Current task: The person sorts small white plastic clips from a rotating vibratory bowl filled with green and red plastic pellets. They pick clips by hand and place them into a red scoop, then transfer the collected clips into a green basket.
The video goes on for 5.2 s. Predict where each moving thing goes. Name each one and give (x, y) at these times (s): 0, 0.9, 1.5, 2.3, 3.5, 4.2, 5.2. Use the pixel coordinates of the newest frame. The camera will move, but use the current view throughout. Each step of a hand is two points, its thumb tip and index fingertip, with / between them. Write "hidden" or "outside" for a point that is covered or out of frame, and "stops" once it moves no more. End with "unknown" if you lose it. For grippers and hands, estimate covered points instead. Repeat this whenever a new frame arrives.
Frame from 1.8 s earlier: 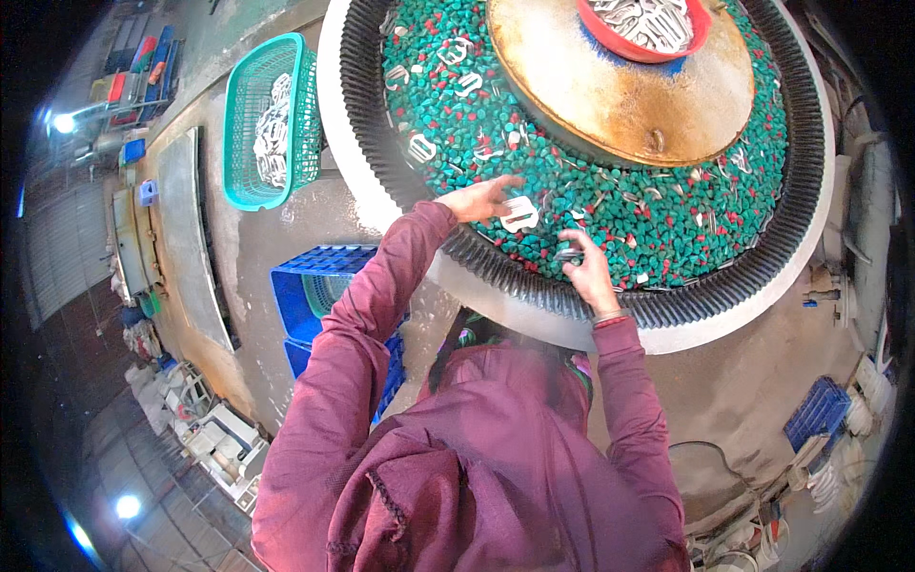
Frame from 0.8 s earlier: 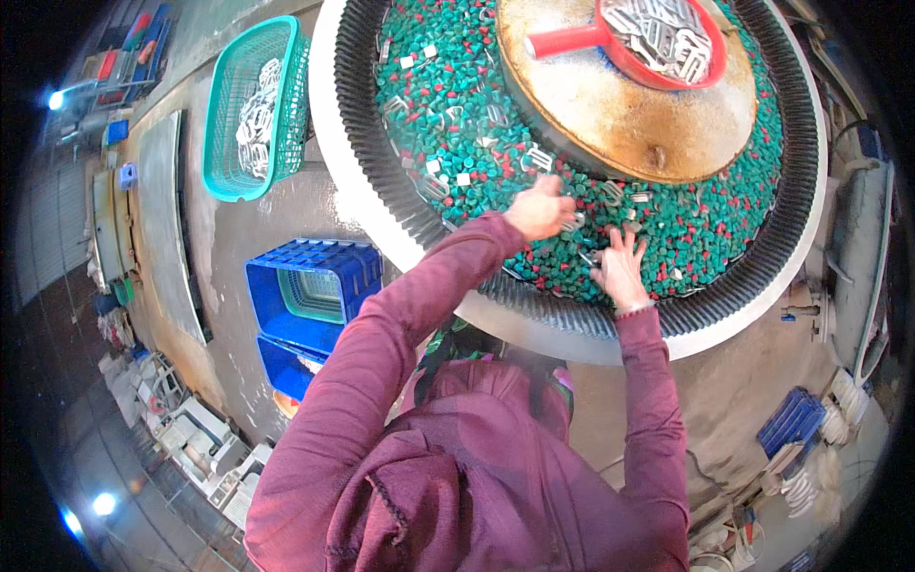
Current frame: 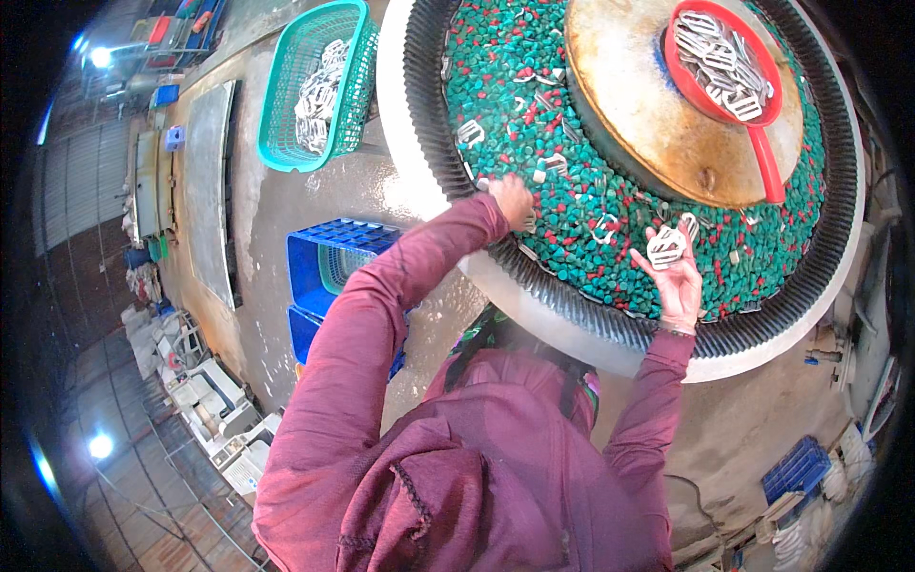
red plastic scoop: (723, 66) (723, 66) (723, 66) (723, 66) (703, 56) (303, 56) (256, 368)
bunch of white clips: (526, 220) (546, 203) (567, 185) hidden hidden hidden hidden
bunch of white clips: (666, 246) (651, 258) (639, 268) (788, 104) hidden hidden hidden
left hand: (522, 220)/(516, 200) (533, 233)/(529, 229) (575, 161)/(589, 174) outside (720, 139)/(711, 139) (372, 115)/(366, 121) (312, 358)/(295, 365)
right hand: (673, 264)/(675, 223) (563, 260)/(565, 259) (662, 259)/(647, 257) (799, 107)/(785, 80) (843, 297)/(846, 272) (776, 351)/(777, 325) (640, 218)/(630, 199)

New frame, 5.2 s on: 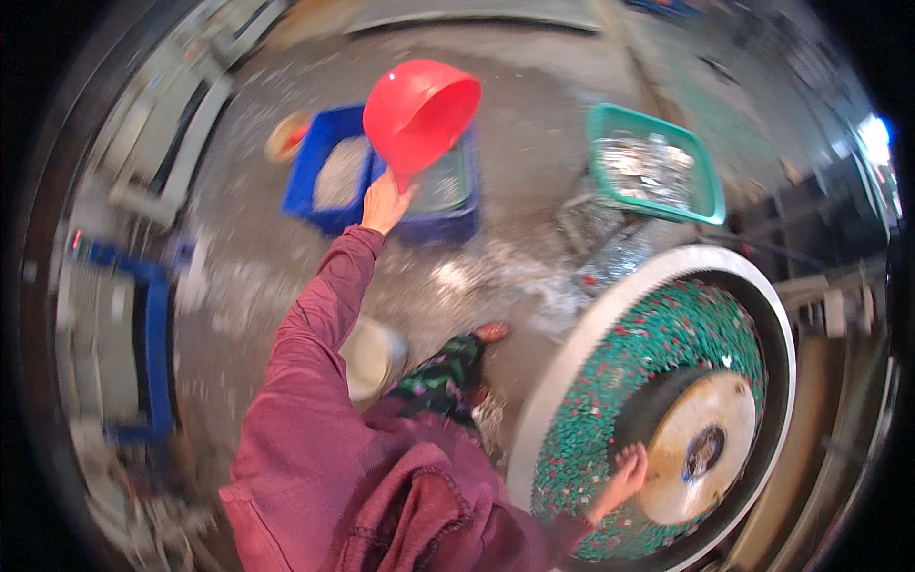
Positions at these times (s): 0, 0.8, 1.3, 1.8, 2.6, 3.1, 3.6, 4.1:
red plastic scoop: (420, 116) (358, 365) (355, 358) (399, 268) (711, 444) (714, 461) stops
left hand: (417, 183)/(402, 159) (373, 382)/(369, 384) (361, 388)/(361, 385) (377, 321)/(376, 314) (676, 455)/(678, 451) (593, 387)/(598, 375) (535, 415)/(543, 413) (567, 421)/(580, 433)
right hand: (636, 458)/(639, 447) (499, 424)/(499, 421) (566, 489)/(580, 482) (584, 516)/(600, 517) (583, 516)/(589, 509) (589, 448)/(593, 453) (563, 419)/(566, 427) (528, 446)/(538, 442)

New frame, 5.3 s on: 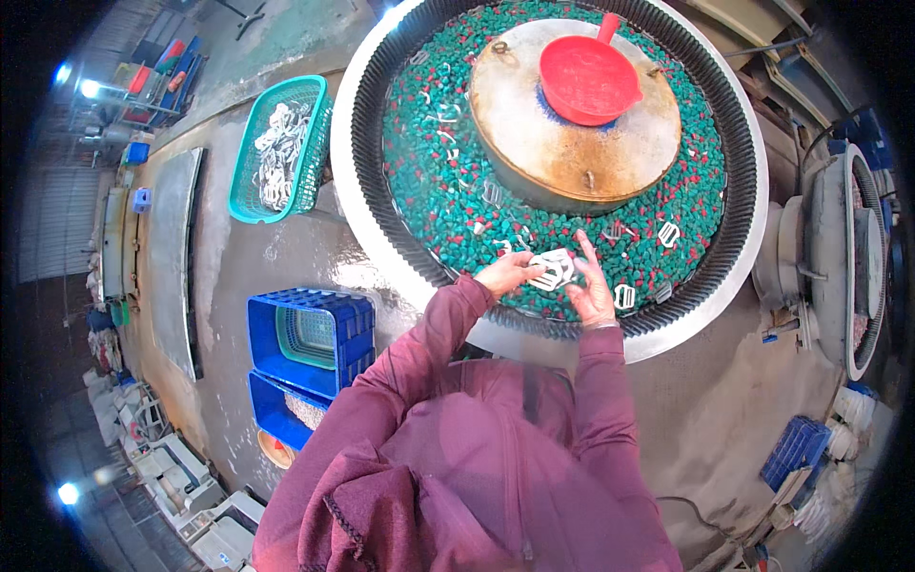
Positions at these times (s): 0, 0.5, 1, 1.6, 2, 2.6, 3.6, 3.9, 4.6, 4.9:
bunch of white clips: (552, 269) (559, 257) (616, 74) hidden hidden hidden hidden hidden hidden hidden
bunch of white clips: hidden hidden hidden hidden (546, 273) (558, 271) (563, 256) (564, 264) (578, 58) hidden
left hand: (546, 269)/(549, 271) (550, 254)/(559, 254) (589, 64)/(583, 62) (514, 250)/(526, 237) (502, 298)/(516, 282) (541, 258)/(535, 238) (493, 229)/(512, 202) (532, 259)/(530, 242) (595, 73)/(575, 47) (533, 150)/(526, 132)
right hand: (577, 260)/(582, 234) (579, 266)/(585, 251) (577, 278)/(583, 257) (512, 272)/(529, 241) (540, 290)/(537, 271) (560, 281)/(550, 242) (576, 258)/(566, 236) (578, 262)/(568, 241) (582, 263)/(585, 248) (567, 246)/(573, 228)

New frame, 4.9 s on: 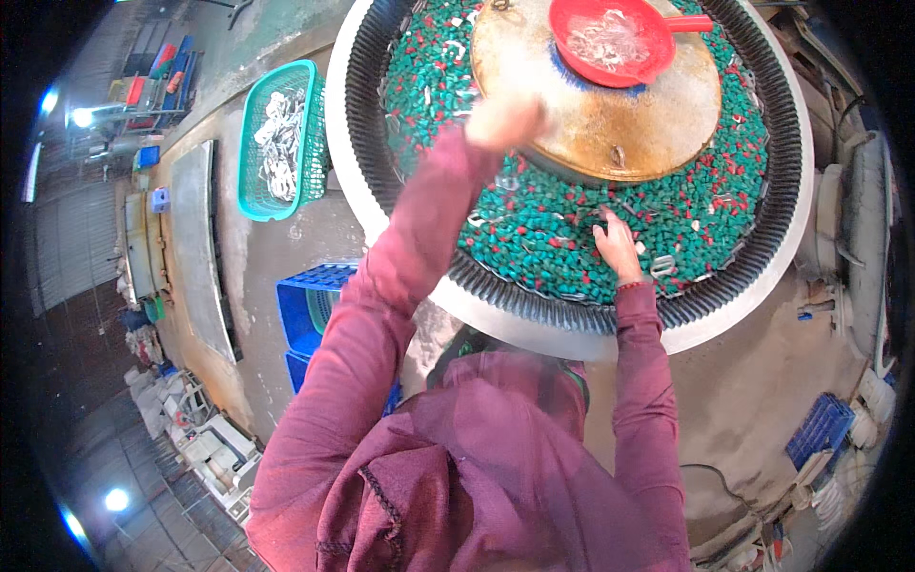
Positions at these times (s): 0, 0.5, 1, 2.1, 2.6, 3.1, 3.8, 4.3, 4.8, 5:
bunch of white clips: hidden hidden (548, 273) (542, 255) (547, 241) (552, 251) (558, 264) (576, 238) (590, 44) hidden
bunch of white clips: hidden hidden hidden hidden (577, 244) (640, 297) (636, 286) (626, 262) hidden hidden
left hand: (548, 130)/(539, 108) (563, 260)/(577, 225) (530, 290)/(558, 268) (518, 244)/(520, 238) (533, 265)/(541, 258) (572, 268)/(569, 257) (554, 261)/(554, 255) (577, 222)/(588, 219) (572, 33)/(562, 25) (540, 224)/(525, 213)
right hand: (595, 226)/(601, 206) (574, 238)/(584, 221) (592, 291)/(587, 281) (564, 274)/(567, 260) (577, 256)/(585, 243) (645, 295)/(646, 278) (634, 280)/(636, 274) (637, 243)/(634, 248) (668, 61)/(651, 62) (628, 247)/(641, 249)

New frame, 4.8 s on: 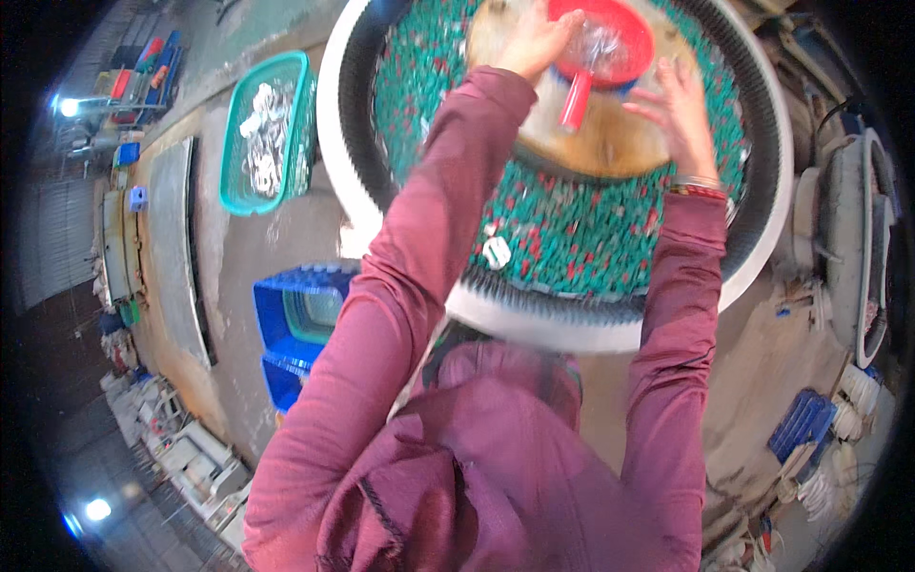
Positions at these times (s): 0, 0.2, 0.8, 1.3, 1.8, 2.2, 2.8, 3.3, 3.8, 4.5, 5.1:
bunch of white clips: hidden hidden (582, 284) (633, 256) (635, 271) (589, 226) (673, 18) (590, 48) hidden hidden hidden
bunch of white clips: hidden hidden hidden hidden hidden hidden hidden (474, 195) (468, 185) (501, 203) (541, 207)
left hand: (575, 35)/(566, 28) (529, 219)/(514, 208) (517, 243)/(534, 227) (593, 306)/(581, 298) (584, 258)/(583, 258) (612, 251)/(615, 220) (494, 173)/(495, 174) (476, 208)/(486, 199) (470, 187)/(467, 159) (491, 202)/(510, 199) (544, 200)/(553, 186)
right hand: (664, 65)/(646, 66) (615, 243)/(627, 246) (584, 293)/(590, 274) (623, 260)/(633, 253) (654, 263)/(641, 252) (627, 224)/(597, 201) (702, 16)/(671, 5) (660, 33)/(675, 17) (522, 198)/(535, 183) (548, 250)/(535, 235) (598, 224)/(578, 211)

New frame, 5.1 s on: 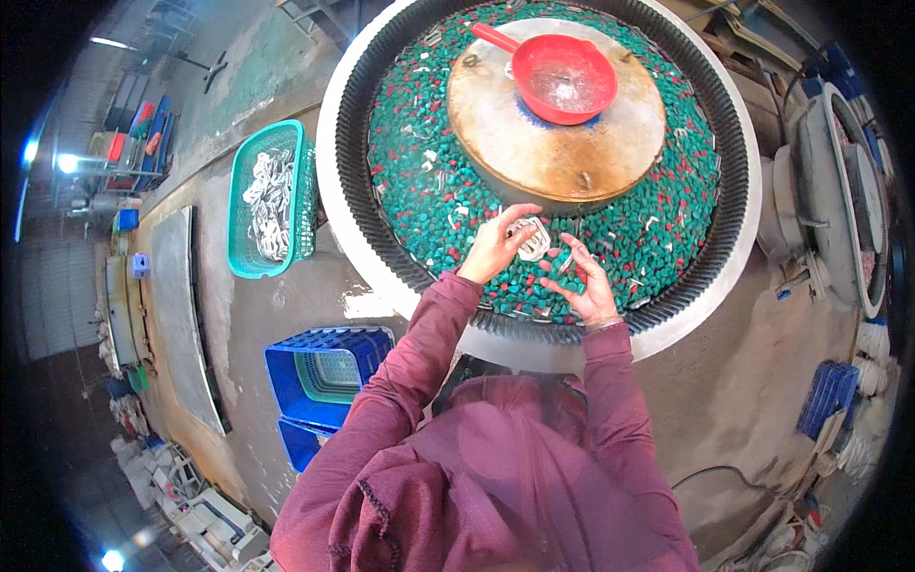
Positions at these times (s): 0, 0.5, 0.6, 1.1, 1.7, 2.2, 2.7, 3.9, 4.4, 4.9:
bunch of white clips: (530, 239) (548, 163) (562, 91) hidden hidden hidden hidden hidden hidden hidden
bunch of white clips: hidden hidden hidden hidden hidden hidden hidden (575, 272) (597, 275) (575, 260)
left hand: (532, 232)/(538, 218) (550, 173)/(545, 160) (557, 104)/(549, 84) (495, 153)/(482, 131) (461, 116)/(447, 90) (480, 257)/(478, 246) (519, 270)/(514, 244) (506, 273)/(514, 222) (548, 250)/(541, 242) (565, 255)/(563, 247)
right hand: (584, 245)/(565, 238) (586, 249)/(585, 238) (587, 259)/(597, 242) (588, 290)/(595, 274) (551, 255)/(550, 234) (488, 252)/(493, 227) (540, 263)/(532, 245) (578, 277)/(558, 260) (601, 241)/(571, 238) (595, 238)/(568, 237)

